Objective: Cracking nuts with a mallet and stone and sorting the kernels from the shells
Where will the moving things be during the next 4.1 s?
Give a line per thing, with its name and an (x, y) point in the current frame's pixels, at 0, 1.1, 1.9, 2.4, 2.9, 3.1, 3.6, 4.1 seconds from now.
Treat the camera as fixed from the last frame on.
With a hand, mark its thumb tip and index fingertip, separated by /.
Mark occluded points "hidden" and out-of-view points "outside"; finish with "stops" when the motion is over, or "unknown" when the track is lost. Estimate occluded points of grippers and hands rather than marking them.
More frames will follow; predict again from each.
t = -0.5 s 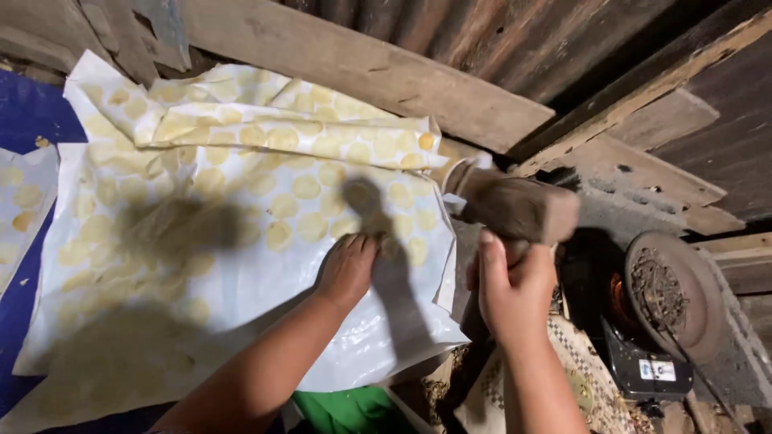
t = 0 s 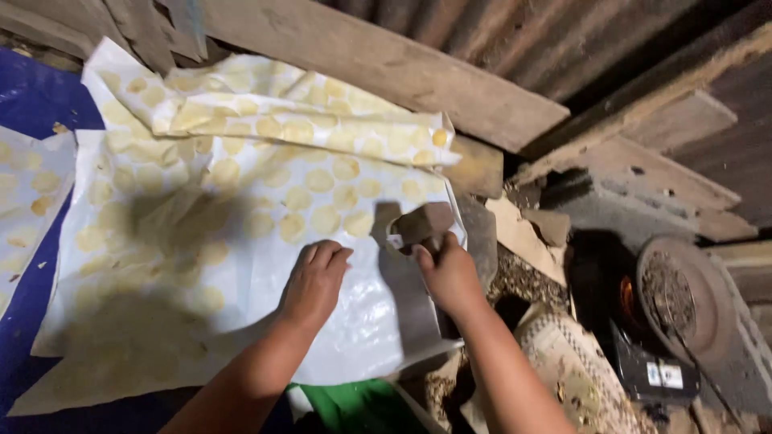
wooden-handled mallet: (426, 230) (397, 250) (380, 270) stops
long-handled wire skimmer: (685, 347) (685, 347) (685, 347) (704, 415) (685, 387) (688, 387) outside outside
scoop of roasted nuts: hidden hidden hidden hidden (757, 383) (764, 388) outside hidden
left hand: (352, 260)/(351, 246) (348, 248)/(345, 241) (335, 251)/(334, 251) unknown
right hand: (417, 248)/(440, 242) (388, 270)/(406, 271) (479, 325)/(480, 309) outside outside outside outside outside

